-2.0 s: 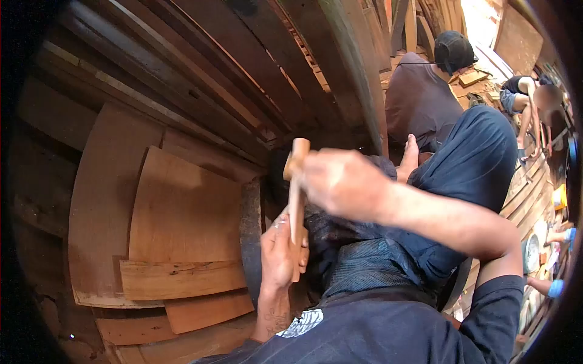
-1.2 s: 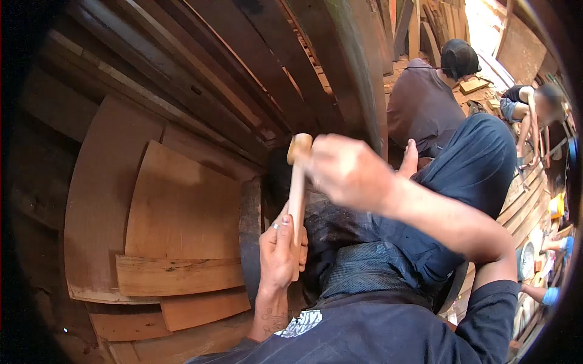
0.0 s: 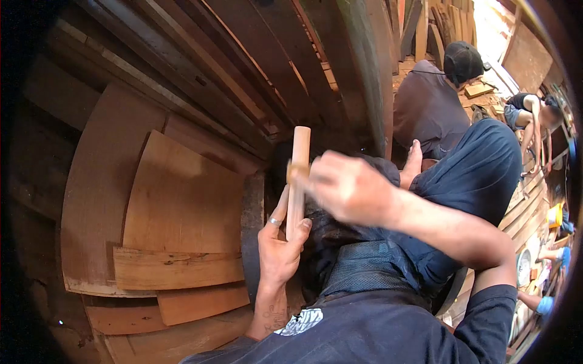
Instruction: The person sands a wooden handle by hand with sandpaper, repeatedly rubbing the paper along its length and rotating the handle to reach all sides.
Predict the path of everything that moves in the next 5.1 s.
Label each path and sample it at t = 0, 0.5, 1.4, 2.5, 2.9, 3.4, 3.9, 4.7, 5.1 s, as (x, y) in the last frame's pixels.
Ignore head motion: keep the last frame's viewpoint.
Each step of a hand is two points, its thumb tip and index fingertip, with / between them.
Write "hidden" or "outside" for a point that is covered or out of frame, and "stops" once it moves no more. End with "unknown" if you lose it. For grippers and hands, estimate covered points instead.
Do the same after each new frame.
light wooden handle: (296, 196) (303, 189) (306, 193) (309, 211) (295, 209) (299, 214) (305, 214) (302, 214) (300, 214)
folded piece of sandpaper: (297, 173) (291, 211) (304, 160) (305, 132) (306, 135) (304, 150) (311, 149) (306, 168) (307, 154)
left hand: (308, 220)/(289, 190) (312, 229)/(294, 193) (317, 230)/(299, 196) (317, 229)/(305, 194) (286, 213)/(305, 206) (286, 215)/(307, 206) (297, 217)/(303, 193) (293, 215)/(303, 196) (286, 213)/(309, 207)
right hand: (318, 194)/(298, 173) (317, 227)/(303, 213) (322, 174)/(305, 158) (333, 152)/(323, 135) (333, 157)/(321, 139) (331, 171)/(306, 147) (327, 170)/(316, 149) (324, 193)/(314, 174) (322, 180)/(316, 163)

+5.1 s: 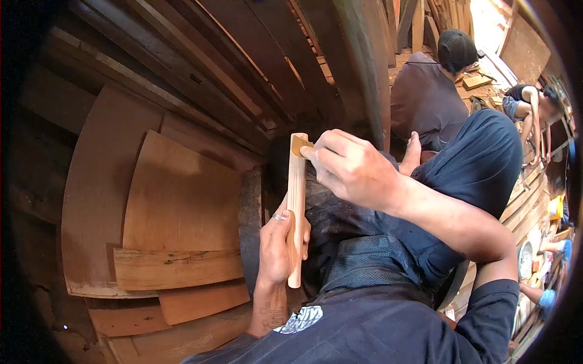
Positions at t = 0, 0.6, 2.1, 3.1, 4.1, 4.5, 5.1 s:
folded piece of sandpaper: (302, 147) (284, 196) (290, 180) (302, 139) (283, 190) (285, 189) (301, 143)
left hand: (282, 209)/(306, 202) (278, 209)/(294, 193) (266, 204)/(303, 207) (287, 209)/(302, 194) (278, 208)/(298, 215) (279, 210)/(293, 201) (286, 210)/(299, 192)
right hand: (317, 174)/(311, 157) (310, 213)/(294, 198) (314, 201)/(302, 188) (323, 163)/(314, 151) (309, 208)/(297, 193) (309, 208)/(303, 196) (318, 171)/(314, 160)

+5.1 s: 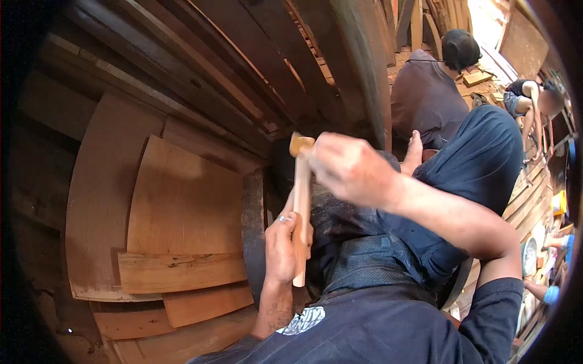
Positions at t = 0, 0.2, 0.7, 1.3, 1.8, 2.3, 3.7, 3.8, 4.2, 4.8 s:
light wooden handle: (302, 209) (283, 205) (290, 208) (297, 209) (288, 211) (301, 216) (297, 212) (298, 210) (297, 210) (289, 204)
folded piece of sandpaper: (301, 146) (282, 222) (284, 189) (291, 156) (284, 203) (306, 125) (293, 151) (295, 151) (298, 142) (285, 213)
left hand: (287, 213)/(301, 194) (265, 212)/(291, 208) (272, 210)/(300, 212) (280, 209)/(303, 212) (269, 209)/(297, 212) (282, 212)/(300, 195) (279, 211)/(291, 187) (279, 210)/(293, 189) (279, 212)/(295, 189) (272, 209)/(288, 190)
right hand: (318, 172)/(314, 162) (306, 236)/(296, 226) (311, 208)/(294, 193) (315, 179)/(303, 164) (307, 221)/(296, 206) (321, 137)/(316, 126) (318, 169)/(306, 155) (316, 171)/(301, 153) (316, 167)/(302, 144) (309, 229)/(295, 216)

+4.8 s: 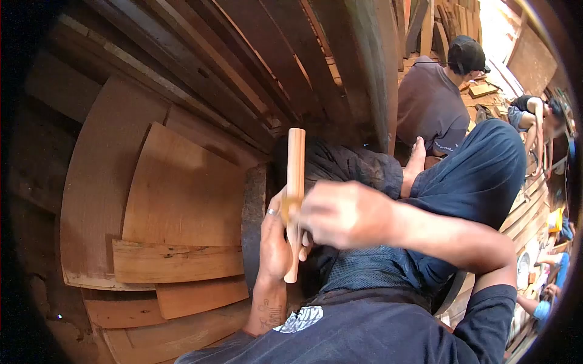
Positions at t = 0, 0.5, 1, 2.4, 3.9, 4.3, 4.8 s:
light wooden handle: (294, 200) (291, 203) (308, 207) (295, 201) (298, 203) (302, 205) (303, 196)
folded piece of sandpaper: (291, 209) (286, 234) (311, 144) (293, 225) (291, 188) (292, 186) (288, 212)
left hand: (277, 204)/(293, 186) (275, 203)/(290, 186) (292, 205)/(308, 189) (278, 200)/(290, 181) (284, 204)/(296, 187) (289, 206)/(299, 188) (291, 207)/(299, 185)
right hand: (313, 227)/(301, 213) (314, 249)/(301, 237) (328, 172)/(316, 154) (314, 235)/(311, 225) (313, 211)/(311, 201) (314, 210)/(311, 197) (312, 230)/(305, 219)

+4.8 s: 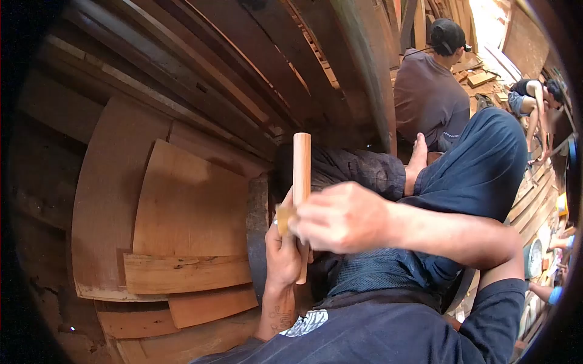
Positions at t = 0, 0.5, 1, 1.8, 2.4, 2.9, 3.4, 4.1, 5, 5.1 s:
light wooden handle: (302, 202) (305, 209) (308, 210) (307, 210) (300, 204) (311, 210) (304, 208) (301, 208) (291, 205) (294, 206)
folded piece of sandpaper: (285, 218) (294, 169) (299, 152) (302, 143) (290, 219) (305, 139) (295, 175) (298, 164) (301, 148) (304, 148)
right hand: (310, 235)/(302, 224) (317, 190)/(317, 181) (320, 183)/(314, 170) (322, 165)/(320, 157) (314, 229)/(310, 218) (323, 160)/(317, 148) (318, 197)/(314, 185) (321, 178)/(311, 165) (319, 167)/(306, 153) (322, 166)/(307, 152)

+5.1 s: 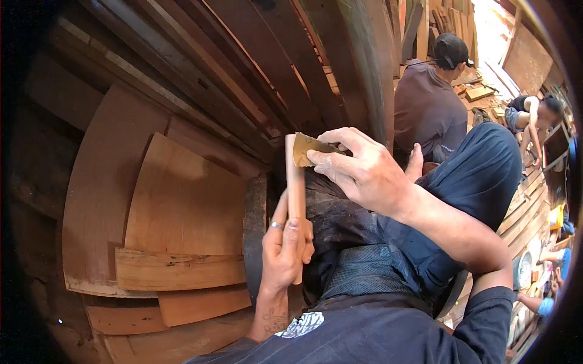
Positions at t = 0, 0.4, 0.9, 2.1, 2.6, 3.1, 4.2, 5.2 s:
light wooden handle: (296, 207) (304, 208) (291, 203) (288, 208) (288, 208) (288, 210) (277, 210) (289, 213)
folded piece of sandpaper: (311, 150) (302, 151) (315, 142) (302, 182) (306, 139) (311, 200) (300, 210) (316, 206)
left hand: (297, 217)/(292, 191) (301, 220)/(293, 190) (292, 226)/(281, 192) (282, 224)/(283, 191) (275, 221)/(284, 193) (274, 218)/(287, 193) (265, 215)/(277, 191) (276, 211)/(294, 194)
right hand: (327, 170)/(314, 154) (315, 171)/(306, 156) (329, 159)/(319, 145) (320, 201)/(297, 182) (324, 160)/(313, 138) (325, 195)/(322, 190) (316, 225)/(300, 202) (334, 218)/(316, 205)

